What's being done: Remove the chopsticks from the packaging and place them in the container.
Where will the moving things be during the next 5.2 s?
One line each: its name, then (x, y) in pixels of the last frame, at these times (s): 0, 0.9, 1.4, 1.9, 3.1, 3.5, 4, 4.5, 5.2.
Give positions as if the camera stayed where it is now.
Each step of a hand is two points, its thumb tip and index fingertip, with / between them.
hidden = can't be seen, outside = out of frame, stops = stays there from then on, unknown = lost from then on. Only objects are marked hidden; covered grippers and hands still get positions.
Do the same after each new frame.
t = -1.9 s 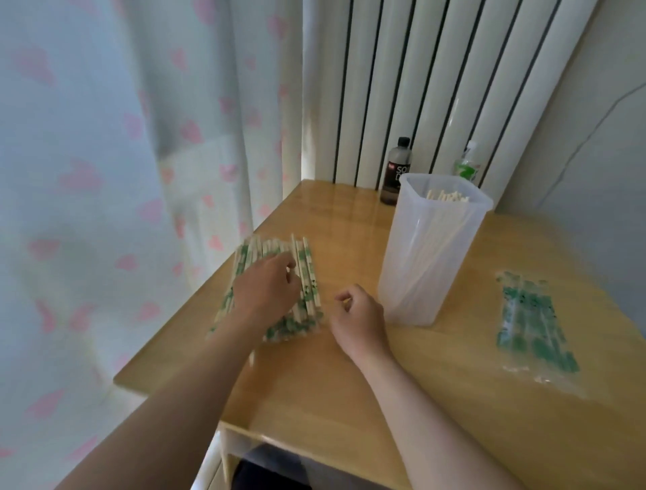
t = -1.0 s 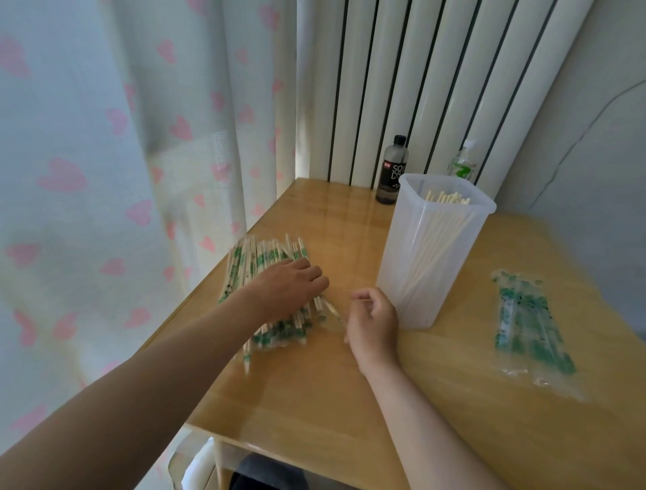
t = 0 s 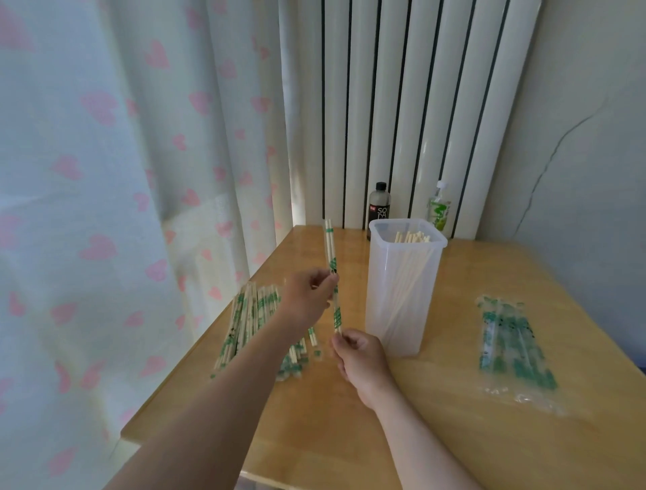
pair of wooden chopsticks: (333, 276) (321, 321) (325, 311) (369, 322) (422, 262) hidden hidden hidden hidden
clear green-printed chopstick wrapper: (333, 276) (321, 326) (326, 320) (356, 342) (343, 330) (347, 329) (467, 345) (505, 320) (499, 345)
left hand: (335, 276)/(336, 287) (324, 326)/(330, 334) (324, 328)/(330, 343) (353, 346)/(353, 360) (339, 335)/(341, 353) (347, 333)/(348, 351) (467, 351)/(471, 367) (495, 332)/(502, 342) (516, 332)/(507, 342)
right hand: (333, 333)/(337, 357) (345, 334)/(334, 339) (344, 313)/(332, 316) (386, 281)/(384, 302) (441, 211)/(437, 225) (436, 282)/(437, 303) (465, 326)/(459, 329) (580, 362)/(577, 376) (569, 368)/(565, 375)

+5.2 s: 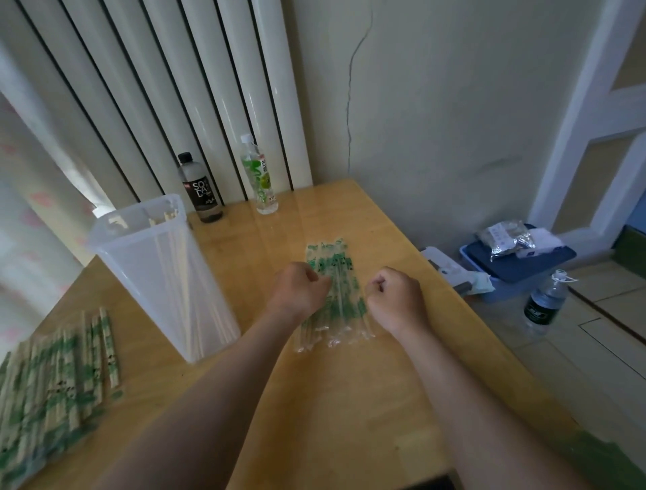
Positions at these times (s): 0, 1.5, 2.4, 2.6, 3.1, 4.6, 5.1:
pair of wooden chopsticks: (110, 352) (109, 346) (84, 343) (79, 334) (148, 310) (185, 290) (200, 281)
clear green-printed chopstick wrapper: (110, 352) (105, 348) (74, 348) (66, 339) (135, 315) (157, 311) (161, 310)
left hand: (324, 275)/(318, 288) (29, 426)/(58, 408) (31, 409)/(24, 369) (59, 360)/(62, 326) (118, 328)/(124, 356) (142, 322)/(141, 352) (146, 322)/(153, 344)
right hand: (375, 288)/(371, 297) (115, 379)/(123, 386) (94, 350)/(66, 365) (88, 335)/(55, 347) (113, 307)/(109, 312) (152, 301)/(146, 306) (156, 300)/(153, 306)

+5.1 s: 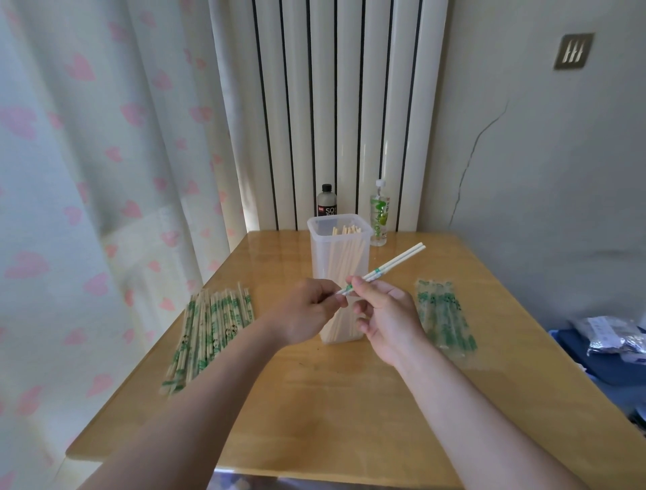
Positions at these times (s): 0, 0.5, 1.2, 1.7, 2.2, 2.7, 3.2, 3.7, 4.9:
pair of wooden chopsticks: (363, 280) (366, 287) (395, 289) (376, 200) hidden hidden hidden hidden hidden
clear green-printed chopstick wrapper: (343, 291) (344, 298) (287, 234) (285, 232) (321, 256) (419, 289) (427, 316) (428, 318) hidden
left hand: (341, 295)/(339, 311) (357, 298)/(348, 300) (284, 235)/(286, 251) (283, 233)/(290, 248) (326, 249)/(331, 258) (414, 293)/(418, 304) (436, 297)/(435, 307) (424, 300)/(425, 310) (235, 347)/(239, 341)
right hand: (351, 282)/(345, 286) (353, 288)/(349, 294) (429, 271)/(420, 272) (406, 176)/(393, 189) (383, 211)/(374, 223) (484, 259)/(476, 272) (495, 327)/(491, 335) (491, 327)/(488, 332) (247, 342)/(255, 350)

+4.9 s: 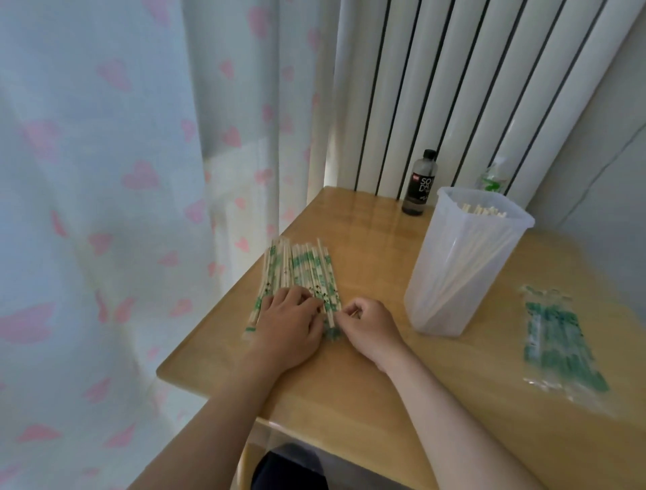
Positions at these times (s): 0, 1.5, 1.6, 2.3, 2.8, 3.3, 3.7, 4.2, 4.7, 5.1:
pair of wooden chopsticks: (328, 280) (380, 298) (388, 292) (469, 290) (485, 280) (502, 276) (487, 281) (535, 299) (586, 201) (488, 213)
clear green-printed chopstick wrapper: (328, 280) (380, 298) (388, 292) (466, 291) (469, 285) (461, 287) (468, 287) (395, 253) (422, 209) (411, 215)
left hand: (321, 312)/(321, 305) (351, 284)/(355, 276) (365, 285)/(365, 282) (479, 297)/(462, 316) (473, 288)/(464, 312) (460, 291)/(455, 311) (488, 291)/(468, 295) (405, 250)/(405, 271) (432, 207)/(444, 216) (416, 217)/(429, 222)
right hand: (333, 310)/(339, 320) (399, 316)/(404, 320) (419, 303)/(421, 306) (494, 279)/(481, 287) (511, 267)/(502, 272) (514, 268)/(507, 273) (491, 278)/(483, 286) (594, 291)/(585, 291) outside (522, 173)/(516, 186)

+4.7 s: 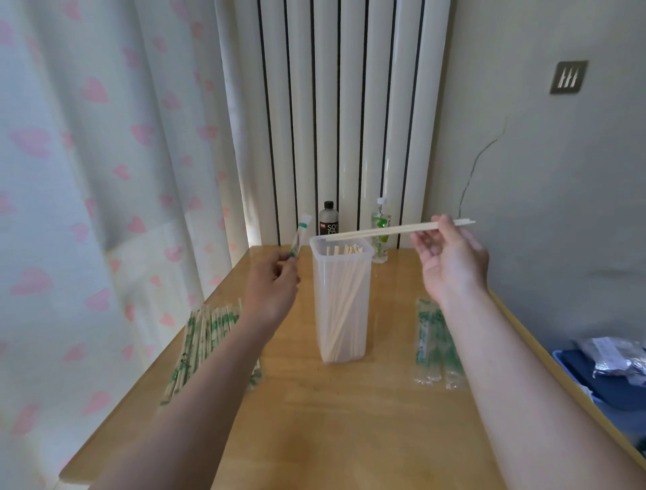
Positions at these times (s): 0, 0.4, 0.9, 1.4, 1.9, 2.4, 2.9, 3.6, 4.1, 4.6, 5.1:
pair of wooden chopsticks: (400, 229) (347, 249) hidden hidden hidden hidden hidden hidden hidden hidden hidden
clear green-printed chopstick wrapper: (290, 258) (281, 264) (353, 288) (422, 314) (431, 322) (426, 335) hidden hidden hidden hidden hidden
pair of wooden chopsticks: hidden hidden hidden hidden hidden hidden hidden (241, 335) (242, 333) (246, 336) (260, 349)
clear green-printed chopstick wrapper: hidden hidden hidden hidden hidden hidden hidden (241, 335) (242, 333) (246, 336) (260, 349)
left hand: (291, 256)/(302, 261) (281, 266)/(292, 268) (352, 287)/(363, 290) (418, 314)/(417, 329) (438, 316)/(437, 318) (439, 315)/(434, 319) (401, 324)/(402, 334) (228, 367)/(231, 365) (229, 367)/(232, 365) (228, 366)/(231, 368) (233, 370)/(223, 341)
right hand: (438, 219)/(430, 223) (355, 217)/(357, 227) (399, 234)/(392, 247) (470, 271)/(463, 282) (489, 345)/(488, 353) (487, 347)/(486, 348) (416, 322)/(415, 334) (260, 348)/(254, 350) (254, 352)/(255, 356) (267, 349)/(267, 355) (298, 370)/(287, 363)

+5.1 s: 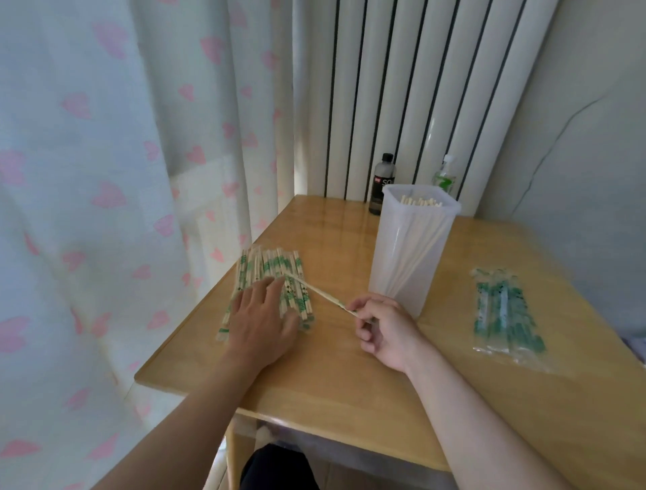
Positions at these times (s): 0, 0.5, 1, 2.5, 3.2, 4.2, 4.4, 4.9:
pair of wooden chopsticks: (323, 294) (376, 292) (399, 284) (420, 279) (474, 250) hidden hidden hidden
clear green-printed chopstick wrapper: (323, 294) (376, 292) (397, 285) (403, 283) (367, 209) (396, 222) (451, 240) (505, 280)
left hand: (291, 310)/(281, 282) (377, 300)/(360, 308) (388, 290)/(374, 304) (411, 280)/(405, 284) (373, 204)/(373, 218) (400, 221)/(398, 231) (452, 238)/(447, 250) (490, 282)/(489, 288)
right hand: (357, 321)/(349, 312) (423, 288)/(400, 273) (420, 265)/(412, 269) (429, 268)/(419, 271) (529, 243)/(512, 245) (470, 182)/(457, 197) (460, 223)/(457, 230) (576, 311)/(564, 312)

